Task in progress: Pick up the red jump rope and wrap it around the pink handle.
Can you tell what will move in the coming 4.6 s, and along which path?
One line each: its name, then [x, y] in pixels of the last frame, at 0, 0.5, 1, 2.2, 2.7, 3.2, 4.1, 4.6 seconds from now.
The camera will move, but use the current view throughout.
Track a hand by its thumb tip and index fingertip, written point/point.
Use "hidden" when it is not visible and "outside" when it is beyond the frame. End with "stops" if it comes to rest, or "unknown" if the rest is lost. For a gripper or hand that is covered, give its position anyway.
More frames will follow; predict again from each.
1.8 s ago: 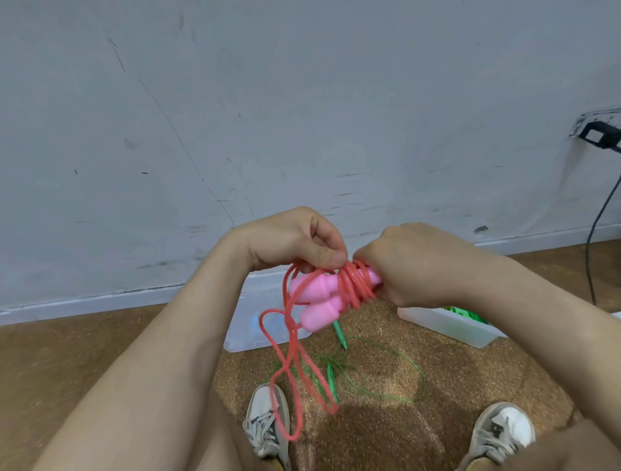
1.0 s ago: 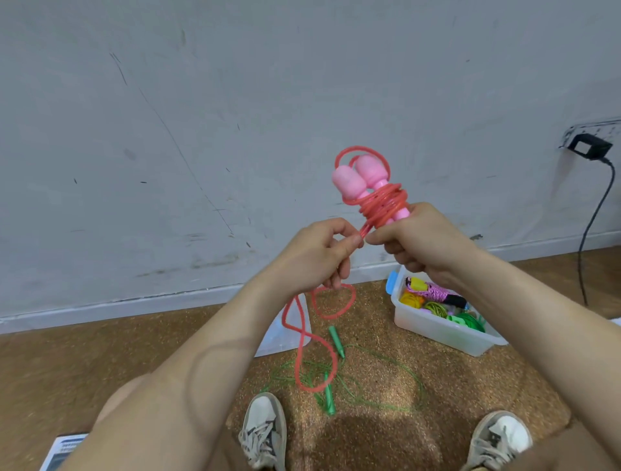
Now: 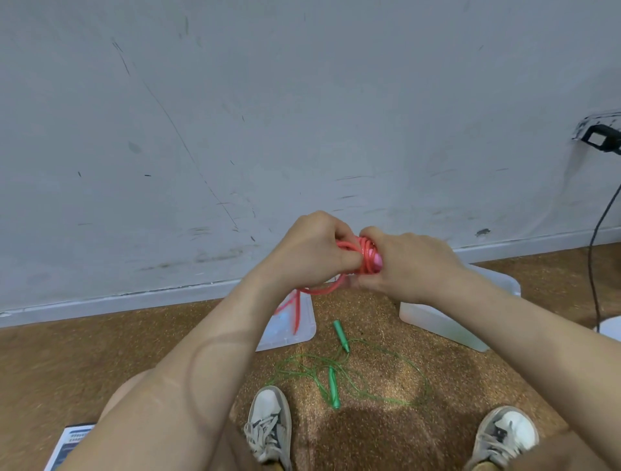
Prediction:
red jump rope with pink handles: [367, 255] [423, 195] [433, 210] [354, 209] [364, 256] [343, 291] [374, 214] [368, 239]
left hand: [355, 258]/[358, 260] [323, 267]/[317, 278] [180, 218]/[171, 235] [358, 221]/[377, 245] [356, 249]/[341, 247] [326, 242]/[325, 239] [365, 240]/[370, 259] [353, 258]/[344, 261]
right hand: [338, 280]/[362, 240] [402, 186]/[418, 212] [428, 182]/[418, 219] [337, 220]/[358, 191] [350, 268]/[368, 242] [334, 313]/[355, 278] [406, 176]/[392, 232] [393, 218]/[397, 236]

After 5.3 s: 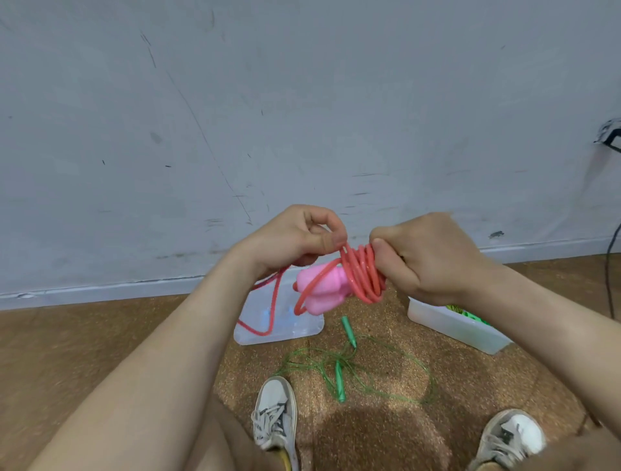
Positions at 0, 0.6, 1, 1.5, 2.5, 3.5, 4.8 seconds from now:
red jump rope with pink handles: [360, 274] [409, 198] [384, 234] [366, 275] [384, 262] [408, 233] [395, 248]
left hand: [358, 244]/[344, 246] [376, 233]/[373, 233] [351, 255]/[361, 261] [360, 267]/[360, 257] [404, 285]/[402, 234] [380, 237]/[371, 231] [383, 268]/[392, 241]
right hand: [372, 242]/[395, 261] [435, 190]/[428, 222] [409, 221]/[411, 231] [372, 248]/[398, 260] [384, 238]/[384, 261] [391, 198]/[385, 225] [372, 213]/[385, 234]

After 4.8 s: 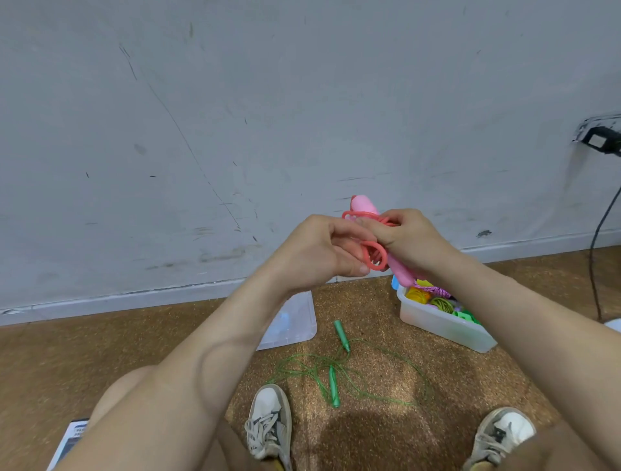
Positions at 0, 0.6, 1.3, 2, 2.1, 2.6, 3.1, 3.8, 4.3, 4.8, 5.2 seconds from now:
red jump rope with pink handles: [376, 253] [365, 240] [357, 247] [360, 248] [360, 252] [363, 248] [375, 249] [380, 257] [388, 269] [377, 274] [370, 276]
left hand: [364, 273]/[373, 245] [349, 217]/[346, 244] [336, 219]/[313, 242] [330, 222]/[321, 235] [323, 232]/[327, 232] [342, 218]/[328, 224] [347, 225]/[334, 227] [346, 224]/[334, 226] [343, 237]/[348, 233] [324, 209]/[333, 218] [336, 212]/[330, 225]
right hand: [353, 218]/[367, 239] [356, 209]/[359, 227] [342, 223]/[342, 230] [342, 223]/[346, 234] [345, 227]/[348, 242] [348, 221]/[351, 236] [356, 229]/[354, 232] [351, 243]/[349, 241] [365, 252]/[347, 256] [349, 249]/[330, 268] [327, 255]/[343, 249]

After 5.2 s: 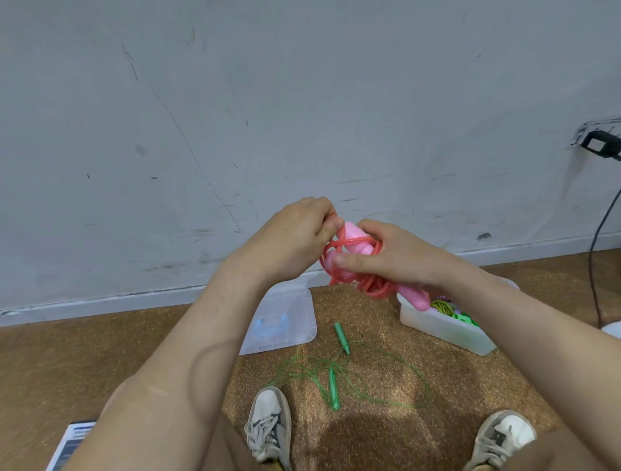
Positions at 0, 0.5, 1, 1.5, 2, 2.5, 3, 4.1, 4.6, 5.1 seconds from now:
red jump rope with pink handles: [372, 279] [368, 276] [381, 276] [370, 268] [370, 266] [384, 244] [367, 226] [343, 227] [367, 217] [375, 199]
left hand: [337, 215]/[332, 228] [342, 231]/[337, 229] [350, 240]/[348, 228] [329, 222]/[332, 219] [330, 241]/[329, 229] [344, 213]/[341, 189] [345, 168]/[331, 179] [328, 188]/[330, 179] [350, 193]/[363, 192] [366, 206]/[370, 171]
right hand: [329, 258]/[345, 251] [344, 264]/[344, 257] [364, 262]/[356, 260] [343, 248]/[336, 245] [340, 246]/[332, 243] [378, 209]/[343, 224] [357, 173]/[335, 202] [342, 189]/[308, 204] [379, 183]/[352, 219] [364, 190]/[353, 210]

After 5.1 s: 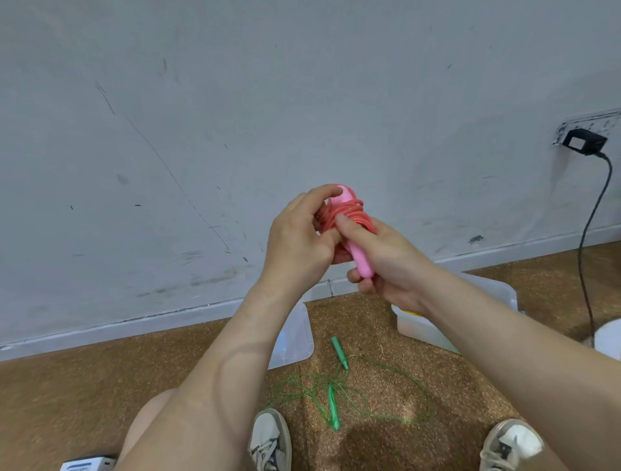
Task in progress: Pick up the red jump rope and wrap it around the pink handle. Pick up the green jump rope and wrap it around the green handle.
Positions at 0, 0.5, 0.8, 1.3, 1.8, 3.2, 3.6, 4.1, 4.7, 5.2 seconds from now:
red jump rope with pink handles: [349, 219] [385, 210] [402, 222] [432, 273] [435, 303] [425, 310] stops
green jump rope with green handles: [334, 387] [334, 387] [334, 387] [334, 387] [334, 387] [334, 387] [342, 385] [288, 295] [270, 298] [302, 276]
left hand: [342, 227]/[343, 192] [364, 221]/[363, 196] [388, 199]/[359, 191] [429, 256]/[404, 257] [422, 299]/[419, 295] [343, 398]/[332, 366] [340, 384]/[334, 385] [272, 245]/[265, 266] [261, 221]/[268, 216] [275, 236]/[246, 231]
right hand: [337, 212]/[330, 231] [377, 253]/[373, 199] [414, 261]/[401, 197] [465, 289]/[449, 271] [446, 313]/[444, 312] [361, 400]/[349, 370] [353, 401]/[350, 384] [323, 265]/[331, 275] [284, 277]/[287, 251] [289, 253]/[286, 277]

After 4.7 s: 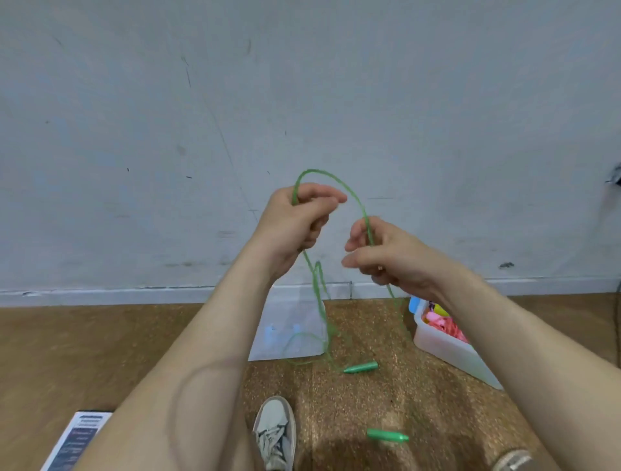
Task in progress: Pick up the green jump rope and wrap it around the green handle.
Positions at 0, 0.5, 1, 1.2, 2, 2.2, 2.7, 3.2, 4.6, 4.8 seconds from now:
green jump rope with green handles: [325, 282] [353, 266] [357, 230] [347, 275] [398, 300] [376, 267] [383, 295] [413, 312] [366, 276] [369, 274]
left hand: [333, 205]/[343, 201] [343, 222]/[306, 214] [311, 188]/[315, 203] [341, 168]/[334, 193] [364, 242]/[368, 258] [358, 224]/[347, 252] [252, 202]/[251, 183] [204, 164]/[225, 190] [371, 251]/[374, 260] [380, 247]/[383, 259]
right hand: [344, 263]/[350, 238] [345, 243]/[342, 264] [367, 231]/[369, 280] [359, 274]/[382, 244] [353, 248]/[358, 266] [368, 251]/[373, 275] [365, 255]/[364, 271] [384, 274]/[398, 293] [360, 232]/[344, 241] [356, 234]/[354, 237]

